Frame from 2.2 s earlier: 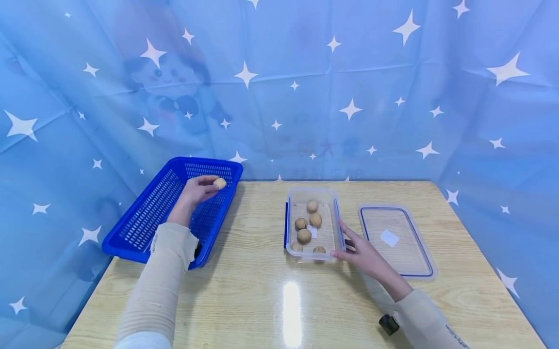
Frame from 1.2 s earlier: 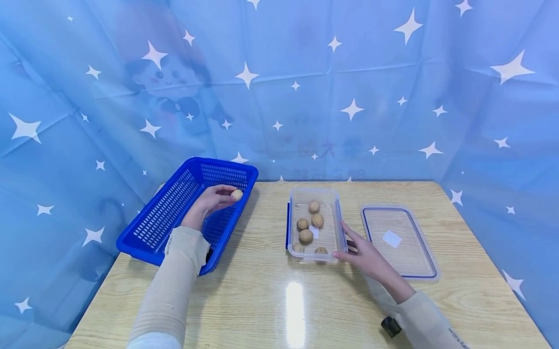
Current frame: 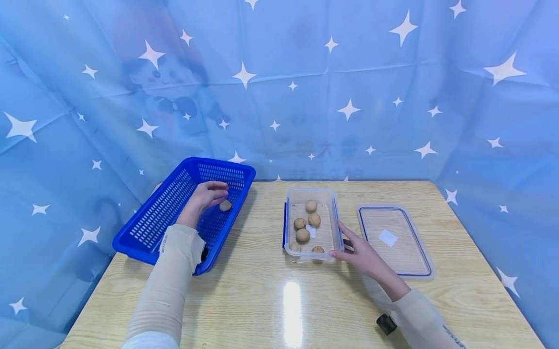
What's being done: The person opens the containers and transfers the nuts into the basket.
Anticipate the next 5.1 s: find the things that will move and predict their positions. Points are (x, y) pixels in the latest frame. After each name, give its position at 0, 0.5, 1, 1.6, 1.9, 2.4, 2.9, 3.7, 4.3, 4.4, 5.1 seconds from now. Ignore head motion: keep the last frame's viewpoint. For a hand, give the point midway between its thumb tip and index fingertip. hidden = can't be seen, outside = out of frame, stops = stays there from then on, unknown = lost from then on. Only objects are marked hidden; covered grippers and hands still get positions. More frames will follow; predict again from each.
walnut: (317, 252) (317, 252) (317, 252) (317, 252) (317, 252) (317, 252) (317, 252) (327, 246) (330, 244) (329, 244) (324, 226)
left hand: (233, 188) (235, 180) (238, 173) (257, 169) (282, 175) (318, 204) (332, 227) (336, 249) (339, 246) (339, 246) (332, 226)

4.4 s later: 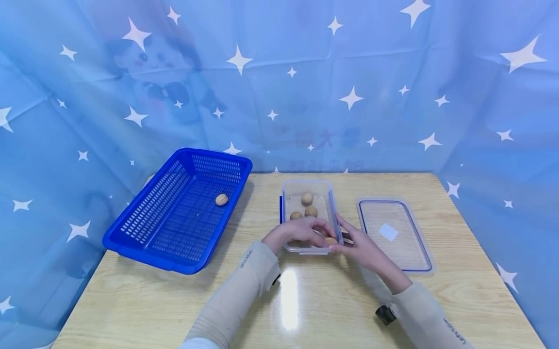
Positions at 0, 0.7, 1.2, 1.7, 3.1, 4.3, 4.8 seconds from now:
walnut: (330, 242) (325, 224) (320, 209) (308, 180) (220, 168) (213, 195) (217, 202)
left hand: (339, 243) (332, 223) (327, 206) (314, 179) (225, 165) (220, 193) (220, 195)

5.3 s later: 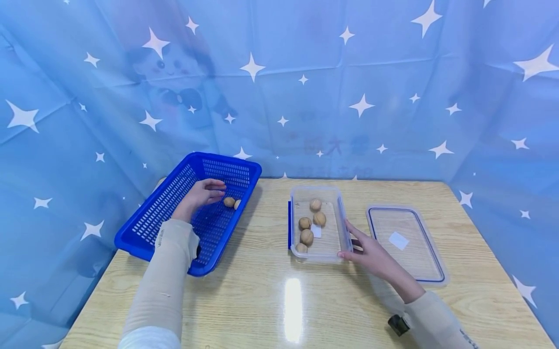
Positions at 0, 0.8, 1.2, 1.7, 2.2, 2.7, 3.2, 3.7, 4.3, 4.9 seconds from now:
left hand: (227, 188) (239, 164) (249, 159) (260, 158) (269, 159) (278, 162) (292, 170) (309, 182) (322, 188) (328, 198)

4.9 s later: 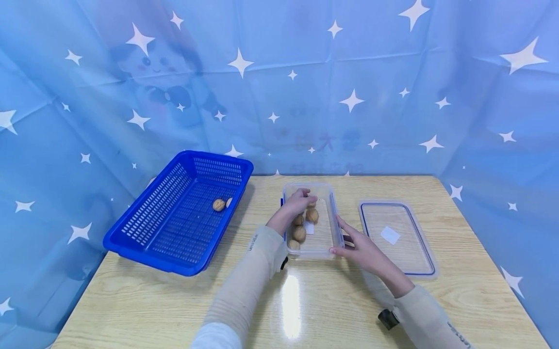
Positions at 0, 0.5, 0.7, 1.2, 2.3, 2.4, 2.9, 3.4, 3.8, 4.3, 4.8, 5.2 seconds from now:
walnut: (311, 202) (320, 204) (321, 206) (321, 205) (325, 210) (325, 210) (321, 201) (316, 192) (309, 183) (289, 168) (263, 154) (241, 154)
left hand: (320, 194) (324, 200) (326, 204) (328, 204) (334, 210) (334, 209) (330, 200) (325, 190) (317, 182) (297, 166) (270, 153) (247, 152)

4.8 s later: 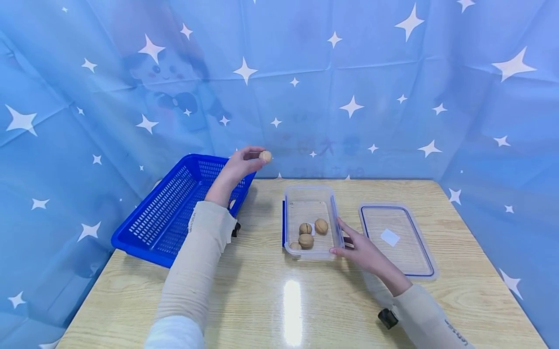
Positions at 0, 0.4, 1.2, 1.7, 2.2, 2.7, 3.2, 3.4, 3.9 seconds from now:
walnut: (266, 156) (245, 156) (220, 171) (214, 185) (211, 199) (212, 203) stops
left hand: (273, 155) (251, 155) (225, 169) (217, 183) (217, 197) (217, 203) (217, 202) (216, 199) (215, 190)

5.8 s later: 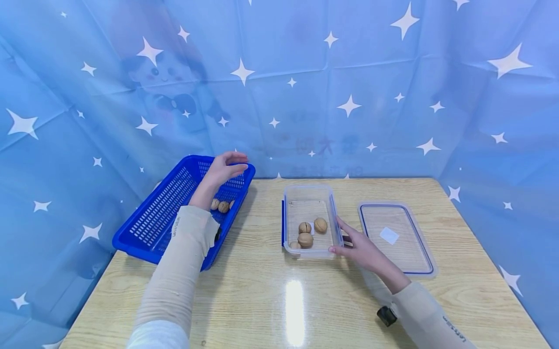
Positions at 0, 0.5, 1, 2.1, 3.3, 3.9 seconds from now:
left hand: (253, 160) (275, 163) (295, 175) (331, 216) (335, 230) (333, 214)

